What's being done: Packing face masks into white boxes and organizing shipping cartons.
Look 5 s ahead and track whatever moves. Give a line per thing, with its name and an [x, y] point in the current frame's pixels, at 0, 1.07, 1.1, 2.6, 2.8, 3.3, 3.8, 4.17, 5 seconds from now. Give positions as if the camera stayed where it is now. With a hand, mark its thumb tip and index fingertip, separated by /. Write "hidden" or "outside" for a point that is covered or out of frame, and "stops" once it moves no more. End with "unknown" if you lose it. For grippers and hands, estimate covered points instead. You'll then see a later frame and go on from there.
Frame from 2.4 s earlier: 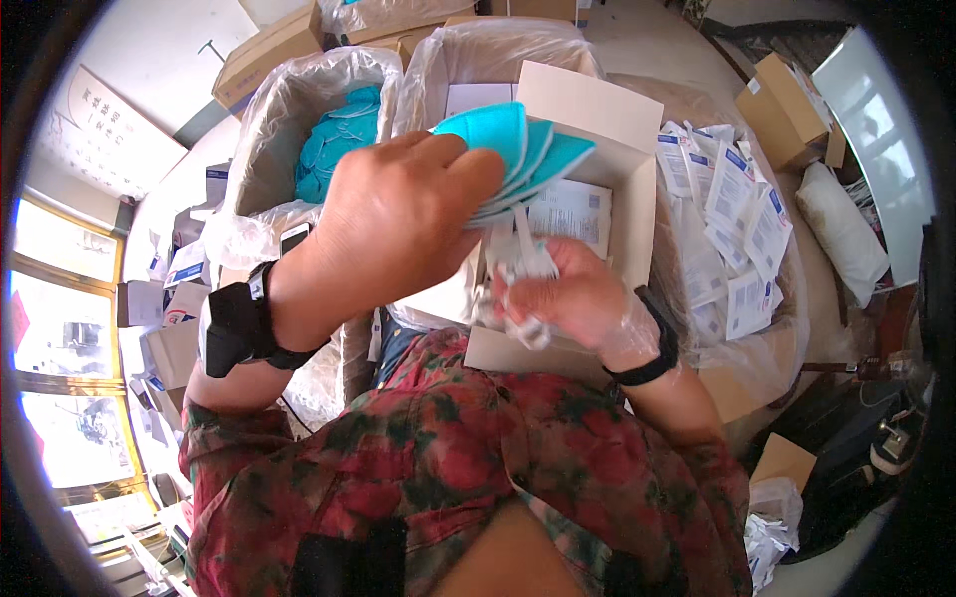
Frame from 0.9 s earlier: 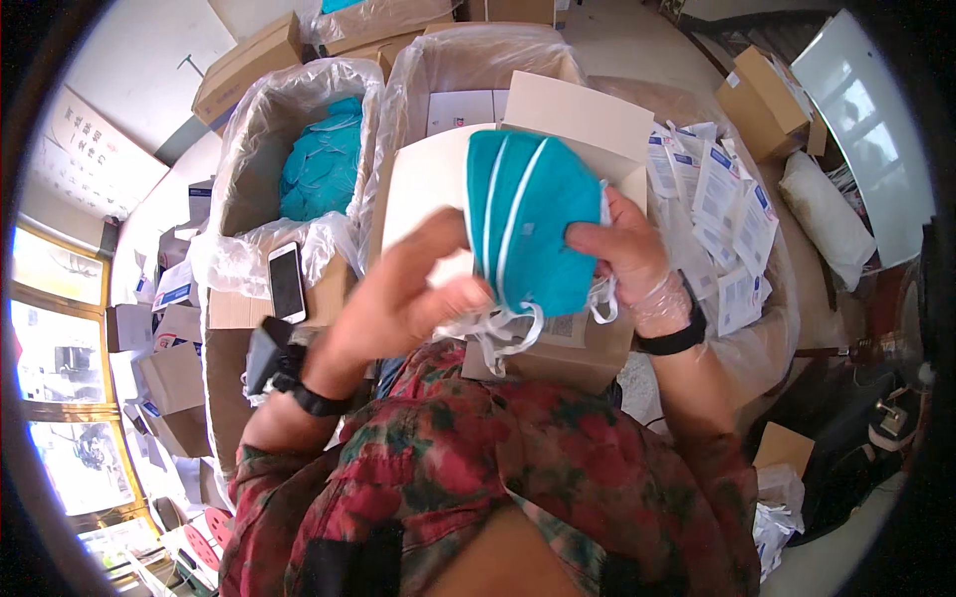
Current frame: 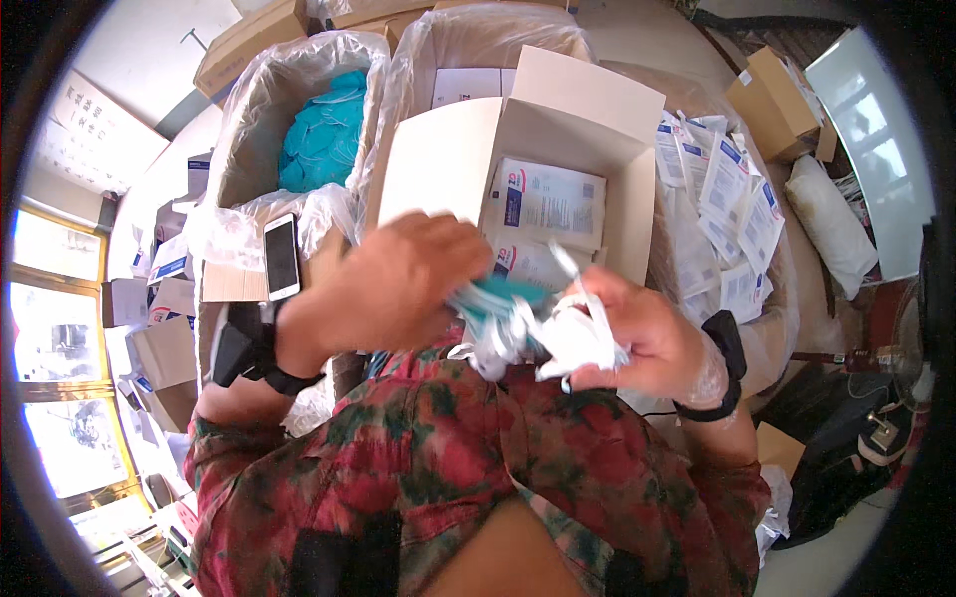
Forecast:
stack of teal masks: [496, 298] [433, 216] [437, 215] [408, 179] [464, 164] [494, 238] [465, 395] [312, 251] hidden
bundle of white ear straps: [577, 334] [608, 248] [598, 241] [633, 242] [559, 220] [587, 296] [636, 471] [735, 350] [576, 246]
left hand: [444, 314]/[476, 270] [380, 255]/[388, 228] [384, 254]/[394, 223] [372, 233]/[360, 200] [417, 219]/[413, 188] [454, 282]/[465, 234] [411, 431]/[416, 406] [315, 271]/[318, 224] [417, 206]/[417, 183]
right hand: [569, 379]/[553, 345] [597, 243]/[583, 221] [587, 238]/[572, 214] [618, 250]/[608, 224] [558, 203]/[542, 180] [567, 337]/[555, 282] [628, 527]/[611, 496] [756, 350]/[711, 322] [581, 214]/[568, 196]

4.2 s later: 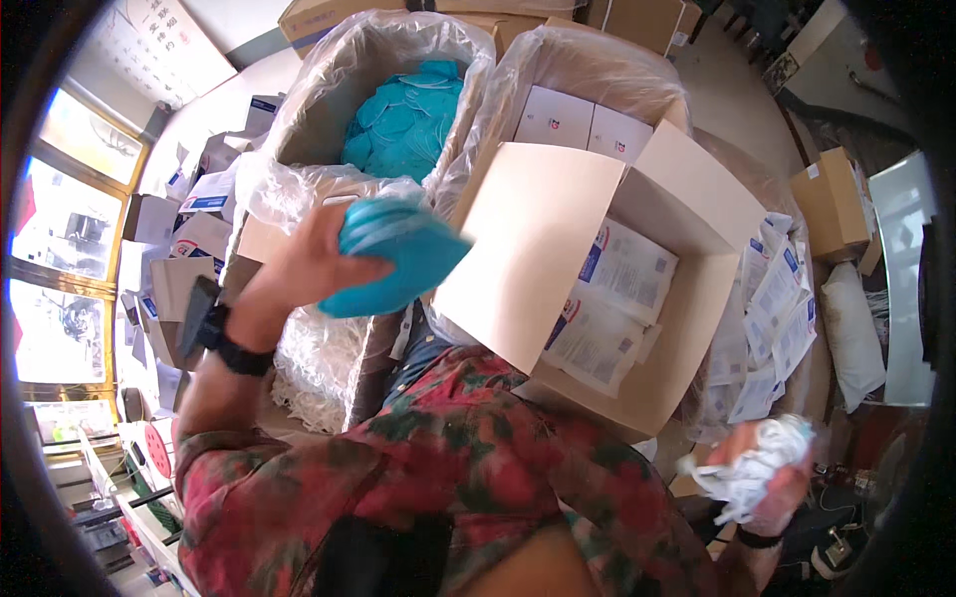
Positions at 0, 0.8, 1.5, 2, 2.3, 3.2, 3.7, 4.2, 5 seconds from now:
bundle of white ear straps: [754, 466] [652, 332] [381, 294] hidden hidden hidden hidden hidden hidden
white and blue mask packet: [595, 343] [595, 343] [595, 343] [595, 343] [590, 358] [660, 412] [685, 414] [689, 451] [681, 376]
left hand: [390, 279]/[404, 229] [515, 247]/[515, 218] [368, 296]/[390, 269] [256, 339]/[242, 301] [370, 281]/[367, 245] [602, 301]/[600, 292] [587, 230]/[580, 255] [589, 358]/[602, 338] [367, 198]/[353, 181]
right hand: [771, 473]/[742, 436] [668, 307]/[657, 281] [583, 356]/[572, 337] [594, 315]/[603, 294] [581, 326]/[590, 303] [621, 331]/[642, 324] [618, 388]/[630, 379] [642, 367]/[661, 363] [671, 277]/[677, 283]

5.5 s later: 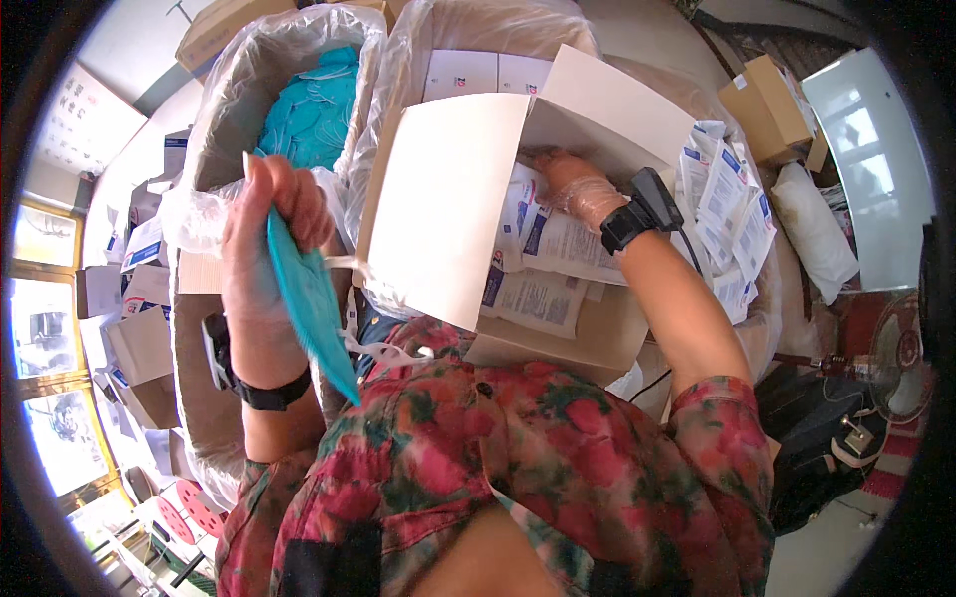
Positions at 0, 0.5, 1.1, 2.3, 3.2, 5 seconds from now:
white and blue mask packet: [556, 231] [565, 307] [614, 287] [619, 298] [582, 367] hidden
white and blue mask packet: hidden [575, 206] [575, 206] [575, 206] [575, 206] [608, 339]
teal folded mask: [311, 303] [444, 331] [438, 292] [461, 304] [422, 385] [476, 348]
teal folded mask: hidden hidden [593, 276] [601, 294] hidden [503, 344]
left hand: [248, 168]/[281, 205] [537, 251]/[548, 216] [477, 163]/[479, 180] [530, 170]/[510, 200] [539, 340]/[580, 307] [568, 270]/[562, 248]
right hand: [543, 194]/[536, 164] [587, 257]/[596, 248] [568, 360]/[573, 347] [596, 388]/[602, 375] [616, 336]/[630, 327] [597, 268]/[609, 254]

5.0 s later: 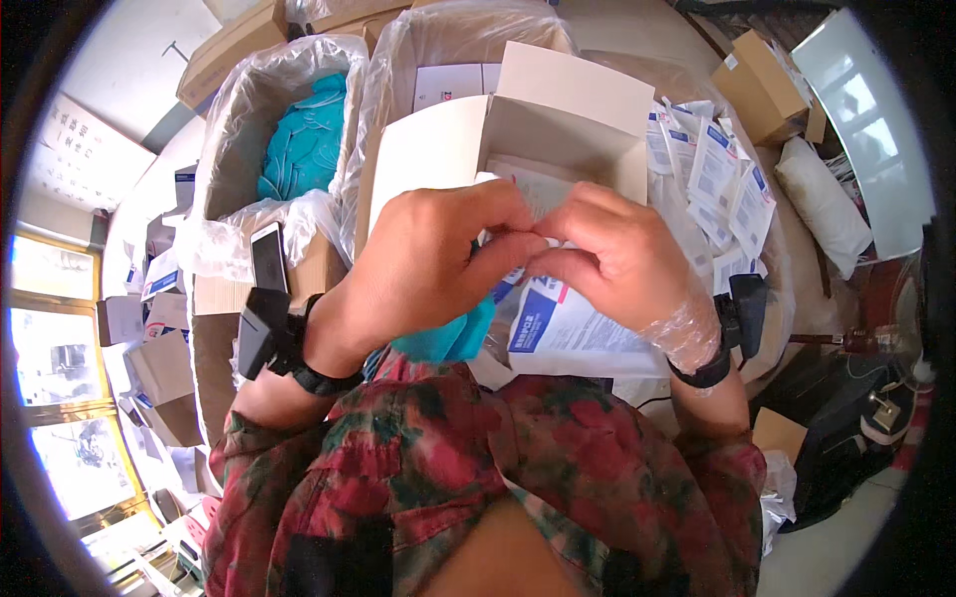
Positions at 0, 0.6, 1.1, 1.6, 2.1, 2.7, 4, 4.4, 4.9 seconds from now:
white and blue mask packet: [575, 321] [566, 305] [553, 286] [554, 315] [534, 325] [572, 346] [594, 249] [772, 213] [725, 213]
teal folded mask: [441, 336] [400, 342] [398, 334] [405, 343] [424, 319] [425, 353] [440, 302] [361, 272] [341, 283]
teal folded mask: [466, 331] [422, 342] [421, 334] [429, 342] hidden hidden hidden hidden hidden
teal folded mask: hidden hidden hidden hidden [507, 288] hidden [523, 187] [469, 140] [401, 201]
left hand: [523, 255]/[517, 235] [469, 254]/[482, 249] [483, 254]/[475, 249] [476, 255]/[478, 258] [481, 256]/[481, 247] [469, 289]/[483, 273] [478, 203]/[480, 193] [361, 154]/[358, 148] [308, 141]/[318, 140]
right hand: [551, 250]/[562, 235] [564, 242]/[577, 234] [551, 216]/[558, 213] [539, 269]/[490, 240] [558, 316]/[542, 317] [566, 315]/[525, 296] [680, 267]/[673, 250] [800, 259]/[790, 252] [742, 197]/[735, 183]

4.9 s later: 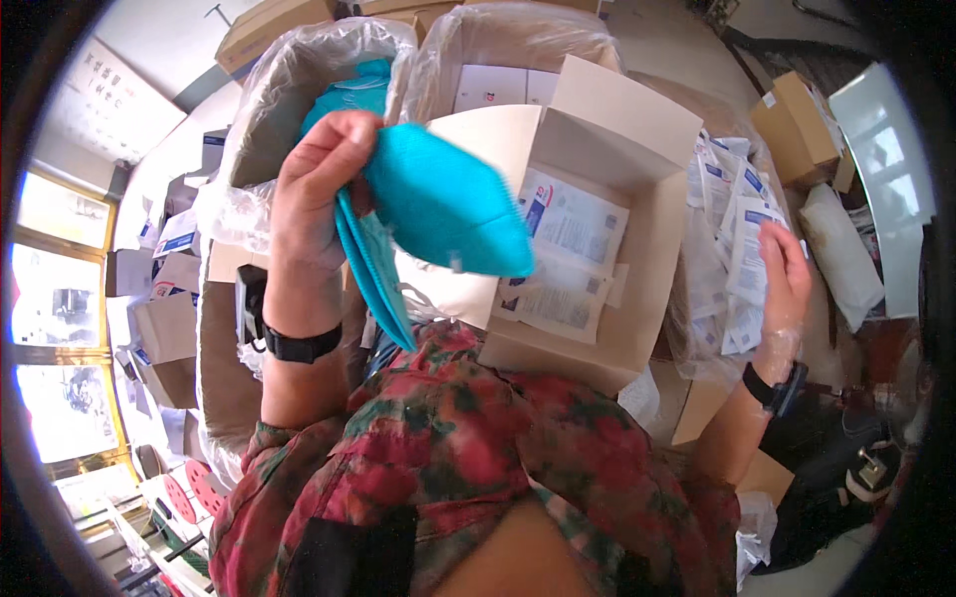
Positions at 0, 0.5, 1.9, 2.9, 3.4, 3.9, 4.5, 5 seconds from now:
white and blue mask packet: [575, 221] [565, 226] [569, 256] [576, 273] [577, 307] [606, 305] [623, 303] [628, 354]
teal folded mask: [373, 276] [353, 319] [380, 299] [506, 332] [507, 345] [458, 284] [469, 344] [469, 343]
teal folded mask: [445, 201] [296, 273] [380, 299] [493, 333] [492, 343] [452, 286] hidden hidden
left hand: [357, 126]/[366, 126] [226, 154]/[252, 207] [393, 178]/[381, 201] [548, 240]/[546, 236] [558, 237]/[557, 244] [462, 154]/[463, 175] [559, 280]/[581, 260] [570, 316]/[585, 301]
right hand: [769, 239]/[764, 225] [565, 210]/[560, 181] [571, 245]/[570, 224] [585, 249]/[611, 233] [579, 263]/[597, 257] [568, 385]/[571, 372] [652, 268]/[659, 262] [652, 306]/[665, 295]

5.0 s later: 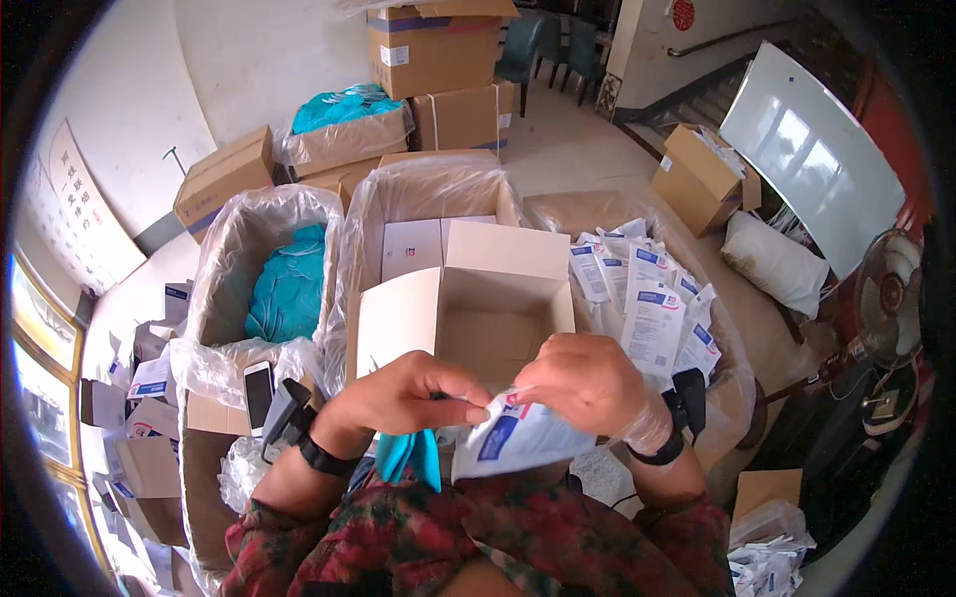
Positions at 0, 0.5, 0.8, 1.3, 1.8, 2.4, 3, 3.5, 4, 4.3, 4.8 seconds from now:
white and blue mask packet: [520, 437] [511, 450] [505, 438] [488, 442] [500, 455] [484, 455] [460, 431] [526, 429] [709, 327] [692, 317] hidden
teal folded mask: [408, 455] [406, 464] [403, 471] [394, 476] [392, 478] [389, 476] [382, 466] [419, 451] [387, 417] [402, 426] [427, 415]
teal folded mask: hidden hidden hidden hidden hidden hidden [471, 397] [490, 383] [433, 320] [445, 341] [447, 348]
left hand: [477, 423]/[487, 411] [472, 443]/[490, 425] [470, 441]/[482, 416] [458, 437]/[472, 405] [450, 440]/[470, 411] [436, 434]/[451, 411] [428, 424]/[436, 394] [438, 398]/[434, 382] [379, 328]/[373, 321] [399, 348]/[392, 340] [414, 352]/[402, 348]
right hand: [524, 400]/[532, 389] [510, 419]/[518, 405] [501, 412]/[506, 401] [489, 419]/[489, 410] [469, 418]/[472, 407] [443, 407]/[434, 376] [526, 411]/[533, 394] [599, 436]/[608, 431] [733, 356]/[727, 355] [684, 336]/[713, 304] [609, 392]/[618, 358]

